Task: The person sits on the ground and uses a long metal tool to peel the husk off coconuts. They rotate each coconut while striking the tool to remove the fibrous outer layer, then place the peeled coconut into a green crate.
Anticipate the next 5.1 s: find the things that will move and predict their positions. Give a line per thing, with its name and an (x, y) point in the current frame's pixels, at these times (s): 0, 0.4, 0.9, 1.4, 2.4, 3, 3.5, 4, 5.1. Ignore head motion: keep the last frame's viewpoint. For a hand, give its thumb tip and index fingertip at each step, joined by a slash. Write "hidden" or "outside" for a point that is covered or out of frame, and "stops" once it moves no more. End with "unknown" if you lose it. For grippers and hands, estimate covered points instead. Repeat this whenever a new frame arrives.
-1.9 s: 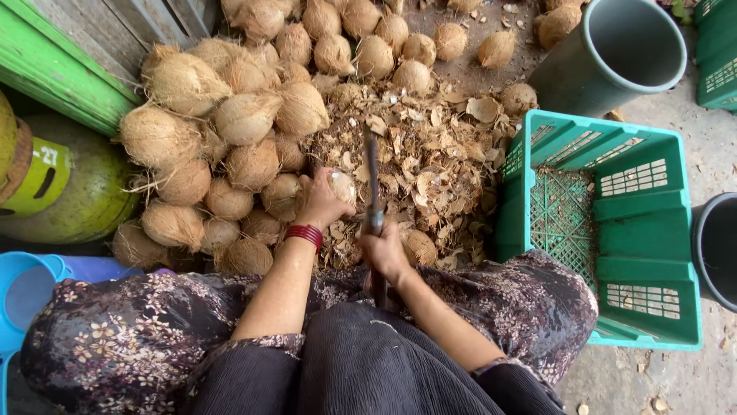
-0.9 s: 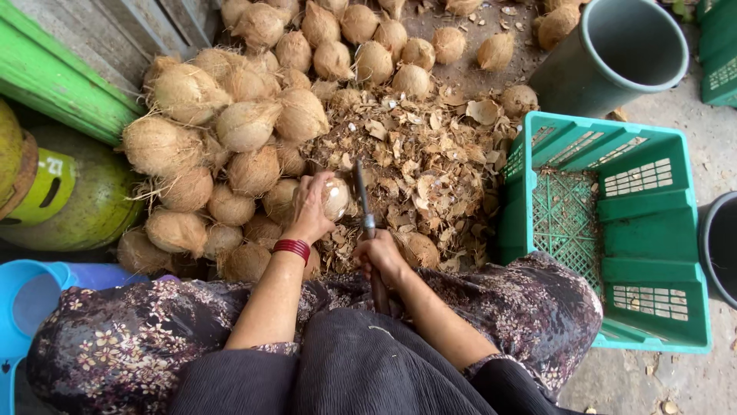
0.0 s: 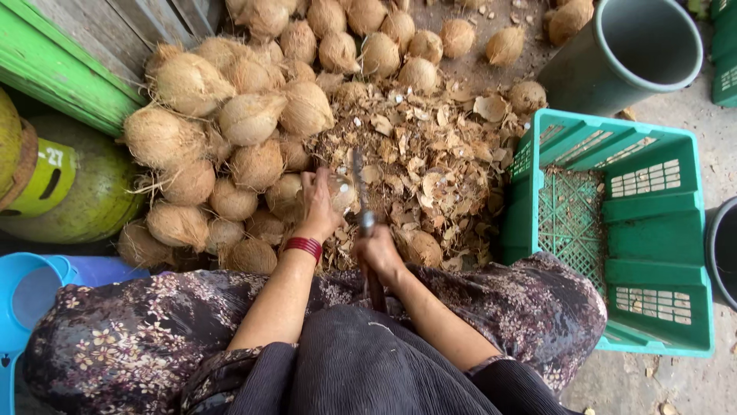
long metal machete: (365, 212) (382, 199) (372, 210) (365, 207) (359, 216) (368, 216) (367, 211) (368, 218) (378, 217)
peeled coconut with white patches: (337, 193) (335, 189) (328, 190) (326, 197) (321, 197) (324, 195) (327, 197) (323, 194) (530, 222)
left hand: (337, 215)/(326, 170) (344, 222)/(328, 175) (345, 207)/(311, 178) (337, 221)/(323, 174) (328, 222)/(321, 180) (337, 218)/(318, 173) (331, 209)/(321, 175) (332, 194)/(312, 176) (264, 150)/(250, 92)
right hand: (355, 243)/(358, 241) (363, 235)/(365, 234) (362, 251)/(367, 247) (359, 245)/(362, 242) (357, 259)/(360, 252) (365, 253)/(366, 247) (360, 248)/(362, 244) (369, 250)/(372, 246) (367, 250)/(370, 247)

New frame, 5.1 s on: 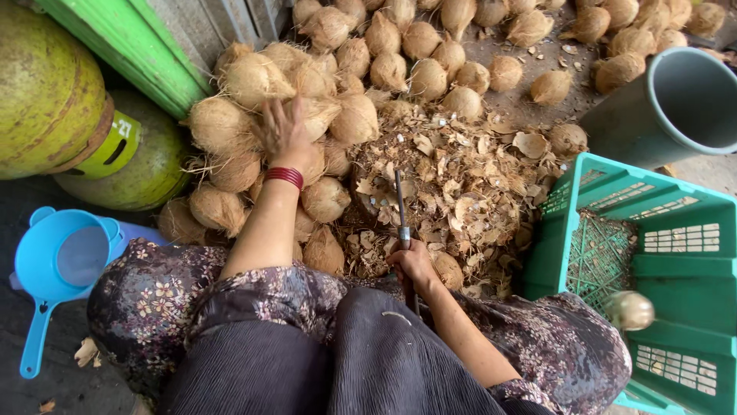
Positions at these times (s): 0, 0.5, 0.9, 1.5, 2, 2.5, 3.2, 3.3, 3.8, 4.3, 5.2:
long metal machete: (404, 228) (396, 221) (397, 228) (402, 224) (405, 218) (424, 215) (406, 229) (407, 214) (408, 217) (434, 203) (407, 221)
brown husked coconut: hidden hidden (271, 183) (274, 195) (336, 206) (348, 168) (375, 185) (366, 181) (359, 188) stops
left hand: (307, 150)/(303, 96) (299, 180)/(256, 174) (294, 196)/(245, 188) (296, 207)/(246, 199) (357, 213)/(310, 213) (369, 186)/(327, 156) (384, 210)/(368, 157) (382, 210)/(362, 160) (353, 175)/(331, 178) (368, 178)/(337, 174) (368, 175)/(332, 166)
right hand: (389, 259)/(392, 256) (390, 255)/(394, 253) (393, 257)/(396, 254) (397, 258)/(399, 255) (393, 249)/(398, 245) (415, 246)/(415, 242) (389, 254)/(390, 252) (395, 251)/(396, 243) (396, 253)/(398, 249) (404, 241)/(409, 244) (401, 252)/(402, 249)

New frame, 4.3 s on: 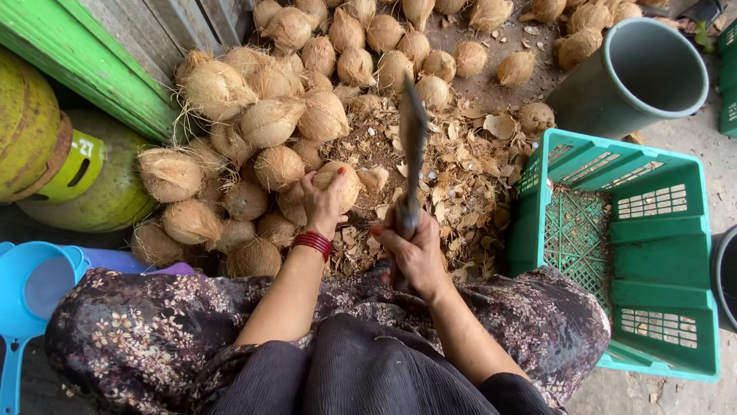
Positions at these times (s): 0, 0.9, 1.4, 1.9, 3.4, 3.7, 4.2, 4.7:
long metal machete: (410, 196) (387, 217) (403, 210) (384, 221) (380, 221) (401, 204) stops
brown husked coconut: (335, 187) (329, 184) (344, 189) (347, 197) (351, 191) stops
left hand: (344, 176)/(313, 175) (343, 173)/(307, 167) (363, 214)/(333, 157) (355, 225)/(346, 170) (362, 216)/(350, 167) stops
right hand: (383, 236)/(388, 238) (383, 248)/(384, 244) (392, 241)/(394, 241) (371, 248)/(374, 247) (364, 254)/(367, 251) (381, 236)/(384, 238) stops

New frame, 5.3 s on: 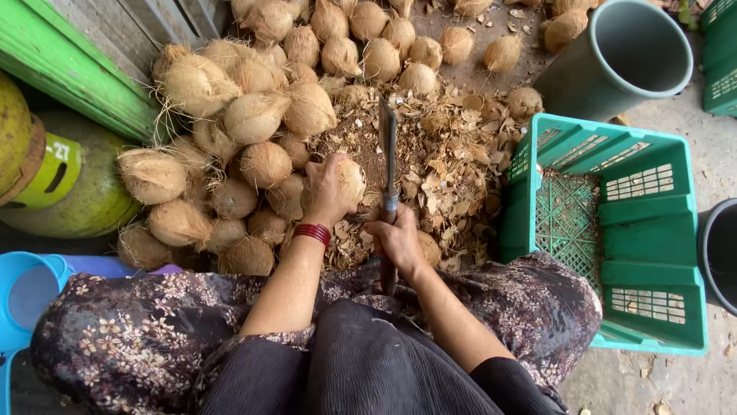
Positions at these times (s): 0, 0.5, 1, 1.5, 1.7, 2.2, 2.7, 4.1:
long metal machete: (389, 194) (393, 193) (376, 210) (372, 213) (374, 203) (372, 202) (372, 206) (361, 206)
brown husked coconut: (344, 182) (343, 185) (329, 184) (337, 189) (336, 190) (338, 190) (334, 192) (330, 186)
left hand: (350, 211)/(342, 163) (351, 209)/(342, 162) (341, 213)/(321, 163) (352, 205)/(336, 167) (351, 203)/(334, 163) (349, 206)/(333, 164) (348, 209)/(330, 166) (348, 213)/(327, 169)
right hand: (370, 228)/(371, 230) (372, 222)/(374, 227) (370, 245)/(371, 243) (356, 245)/(360, 242) (364, 239)/(368, 235) (365, 241)/(368, 235) (367, 244)/(370, 236) (354, 245)/(357, 241)

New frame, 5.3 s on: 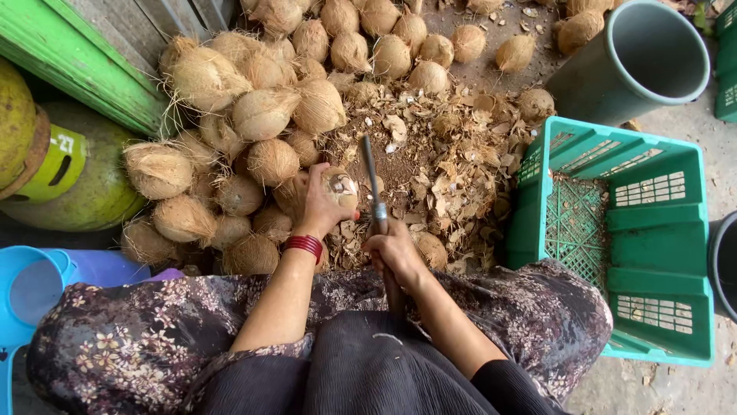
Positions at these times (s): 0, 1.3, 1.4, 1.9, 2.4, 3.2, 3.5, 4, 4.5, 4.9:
long metal machete: (378, 205) (398, 216) (387, 220) (377, 220) (380, 205) (370, 215) (368, 216) (369, 224) (382, 204) (366, 214)
brown husked coconut: (336, 190) (352, 191) (346, 186) (337, 186) (336, 192) stops
left hand: (353, 211)/(328, 164) (347, 213)/(348, 168) (346, 214)/(344, 167) (356, 213)/(320, 166) (351, 216)/(331, 166) (345, 221)/(335, 168) (346, 223)/(337, 170) (346, 223)/(334, 172) (346, 223)/(333, 172) (349, 210)/(334, 165)
right hand: (371, 245)/(375, 240) (382, 250)/(385, 242) (373, 255)/(378, 252) (368, 255)/(371, 251) (373, 241)/(376, 238) (358, 251)/(363, 244) (359, 252)/(359, 248) (361, 257)/(364, 255) (369, 242)/(376, 238) (362, 253)/(365, 247)

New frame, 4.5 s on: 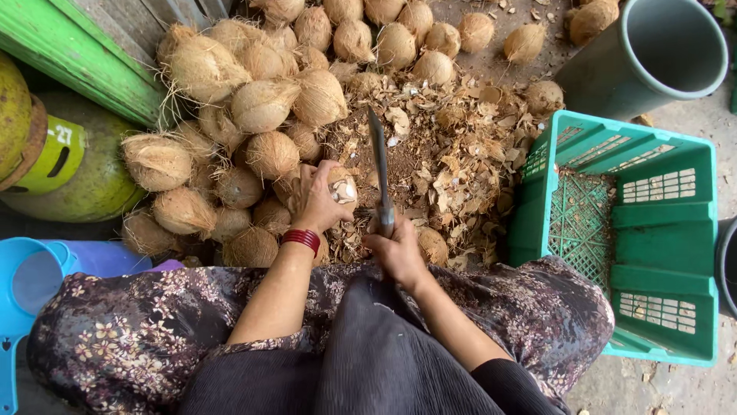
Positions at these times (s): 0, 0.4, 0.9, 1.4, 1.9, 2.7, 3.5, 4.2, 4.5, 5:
long metal machete: (385, 203) (368, 213) (371, 219) (369, 213) (368, 218) (372, 217) (384, 198) (385, 215) (378, 216) (377, 215)
right hand: (370, 241)/(378, 237) (364, 252)/(366, 246) (366, 259)/(369, 255) (359, 250)/(363, 245) (363, 255)/(365, 251) (361, 251)/(367, 244) (373, 237)/(380, 234) (378, 250)/(381, 247) (377, 252)/(381, 247) (372, 250)/(378, 243)

